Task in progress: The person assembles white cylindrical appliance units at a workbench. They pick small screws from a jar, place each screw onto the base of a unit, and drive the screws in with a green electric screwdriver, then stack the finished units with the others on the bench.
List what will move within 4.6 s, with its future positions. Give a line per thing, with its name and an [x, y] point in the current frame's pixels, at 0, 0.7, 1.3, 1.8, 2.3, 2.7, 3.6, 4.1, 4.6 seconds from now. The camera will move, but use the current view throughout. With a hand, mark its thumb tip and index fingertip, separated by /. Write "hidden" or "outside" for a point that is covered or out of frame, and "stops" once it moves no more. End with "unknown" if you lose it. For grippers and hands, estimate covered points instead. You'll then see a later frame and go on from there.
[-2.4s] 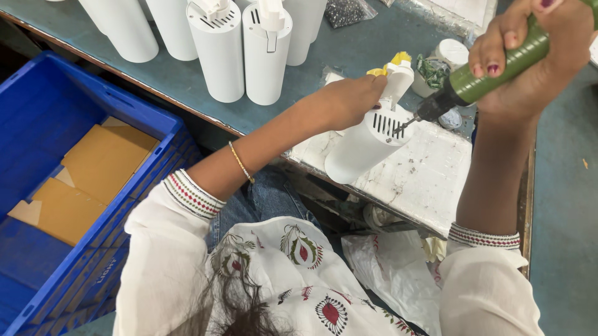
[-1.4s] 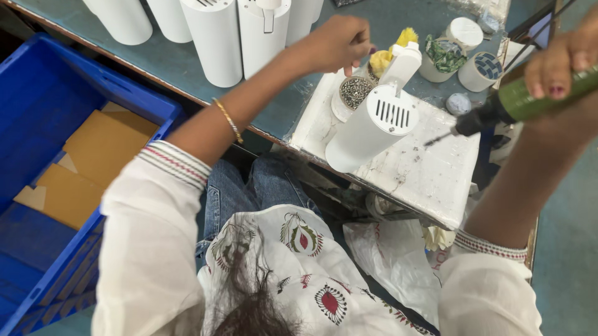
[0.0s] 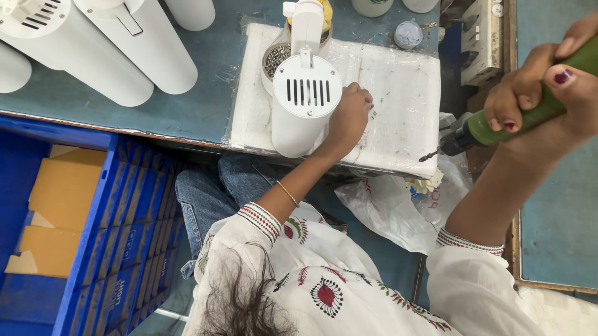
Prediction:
green electric screwdriver: [519, 114] [513, 106] [499, 103] [480, 102] [478, 98] [473, 101] [441, 40] outside outside
small metal screw: hidden hidden hidden [371, 152] [367, 152] [362, 154] [311, 121] [278, 57] [276, 65]
left hand: [371, 106]/[369, 102] [379, 99]/[375, 95] [379, 159]/[385, 140] [368, 160]/[376, 139] [365, 162]/[375, 140] [359, 161]/[363, 137] [302, 131]/[292, 93] [262, 81]/[250, 15] [266, 87]/[251, 26]
right hand: [567, 74]/[563, 61] [557, 69]/[553, 57] [583, 50]/[561, 86] [579, 40]/[541, 83] [583, 43]/[537, 83] [581, 42]/[535, 83] outside outside outside

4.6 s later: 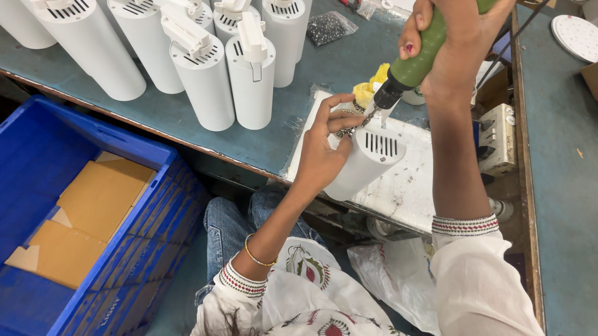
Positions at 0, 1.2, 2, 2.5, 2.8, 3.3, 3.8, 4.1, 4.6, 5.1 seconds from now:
green electric screwdriver: [419, 56] [426, 51] [412, 59] [431, 33] [424, 43] [424, 61] [480, 88] [490, 129] [482, 123] [478, 123]
left hand: [347, 140]/[353, 97] [379, 149]/[371, 127] [374, 149]/[365, 129] [376, 149]/[368, 130] [374, 152]/[366, 132] [374, 157]/[364, 133] [376, 155]/[368, 130] stops
right hand: outside [441, 5]/[444, 6] outside/[445, 1] outside/[435, 12] [530, 2]/[431, 21] [519, 37]/[428, 51] outside/[506, 60] outside/[516, 93] [575, 98]/[512, 85] [556, 97]/[516, 79]

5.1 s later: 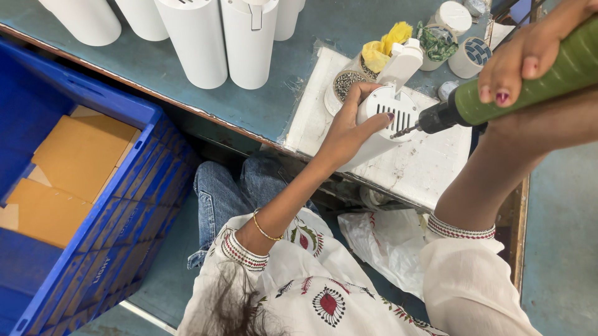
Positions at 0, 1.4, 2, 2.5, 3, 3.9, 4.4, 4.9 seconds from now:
green electric screwdriver: [509, 91] [498, 86] [501, 70] [510, 80] [512, 62] [504, 68] [506, 72] [533, 102]
left hand: [388, 119]/[381, 92] [388, 103]/[381, 87] [386, 103]/[379, 88] [387, 101]/[379, 87] [386, 99]/[380, 87] [382, 98]/[371, 81] [383, 147]/[396, 134] [397, 134]/[391, 130]
right hand: outside/[565, 41] [584, 64]/[538, 44] outside/[501, 51] outside/[537, 42] outside/[522, 36] outside/[504, 66] outside/[499, 82] outside/[588, 64]

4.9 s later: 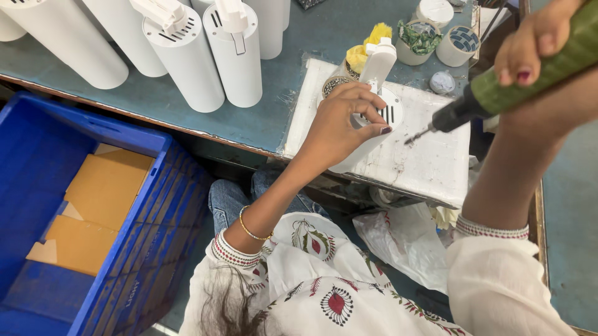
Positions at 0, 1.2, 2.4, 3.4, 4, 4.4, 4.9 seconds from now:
green electric screwdriver: [514, 82] [538, 137] [562, 149] [530, 148] [523, 143] [518, 100] [467, 53]
small metal screw: hidden hidden hidden [412, 176] [403, 180] [396, 136] [380, 128]
left hand: [385, 131]/[378, 128] [335, 75]/[333, 74] [409, 143]/[407, 134] [403, 180]/[400, 155] [398, 183]/[392, 162] [383, 143]/[383, 111] [355, 145]/[373, 99]
right hand: outside/[559, 38] outside/[576, 107] outside/[554, 148] outside/[588, 121] outside/[566, 110] outside/[539, 80] outside/[484, 35]

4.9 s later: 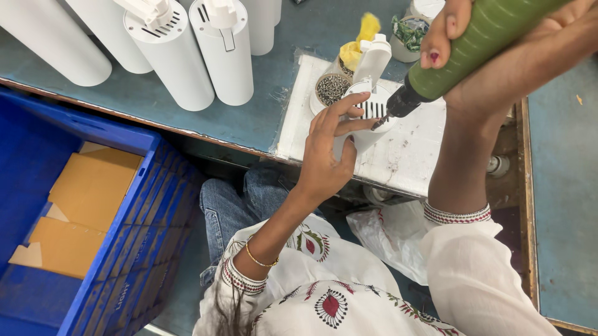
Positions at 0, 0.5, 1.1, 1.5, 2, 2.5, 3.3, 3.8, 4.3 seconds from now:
green electric screwdriver: [462, 51] [463, 47] [446, 56] [462, 66] [500, 19] [485, 22] [483, 25] [484, 21] [483, 28]
left hand: [347, 146]/[365, 99] [382, 146]/[342, 76] [385, 146]/[343, 75] [381, 149]/[352, 88] stops
right hand: outside/[480, 32] outside/[472, 40] outside/[474, 44] outside/[496, 41] outside/[517, 9] outside/[511, 17] outside/[503, 34] outside/[502, 24] outside/[504, 23]

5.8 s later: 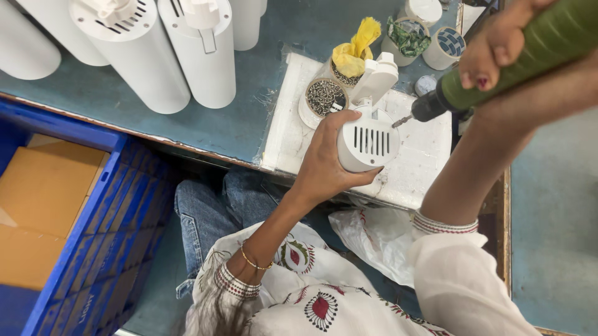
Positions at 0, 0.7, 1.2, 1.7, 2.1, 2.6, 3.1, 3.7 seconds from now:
green electric screwdriver: [509, 63] [533, 59] [558, 113] outside stops
white cylindrical unit with slotted cap: [366, 145] [365, 145] [361, 145] [349, 159] [343, 167] [345, 165] [347, 164] [312, 150]
small metal screw: [372, 161] [371, 160] [364, 162] [349, 181] [341, 192] [343, 190] [345, 188] [308, 175]
left hand: [376, 172]/[353, 113] [377, 173]/[348, 108] [371, 172]/[348, 119] [362, 186]/[337, 135] [356, 193]/[331, 144] [358, 191]/[333, 143] [358, 191]/[334, 141] [336, 180]/[296, 129]
right hand: outside/[522, 47] outside/[519, 37] outside/[567, 74] [483, 153]/[494, 137] [367, 152]/[398, 126] [359, 134]/[385, 106] [370, 164]/[368, 154] [388, 181]/[378, 156]

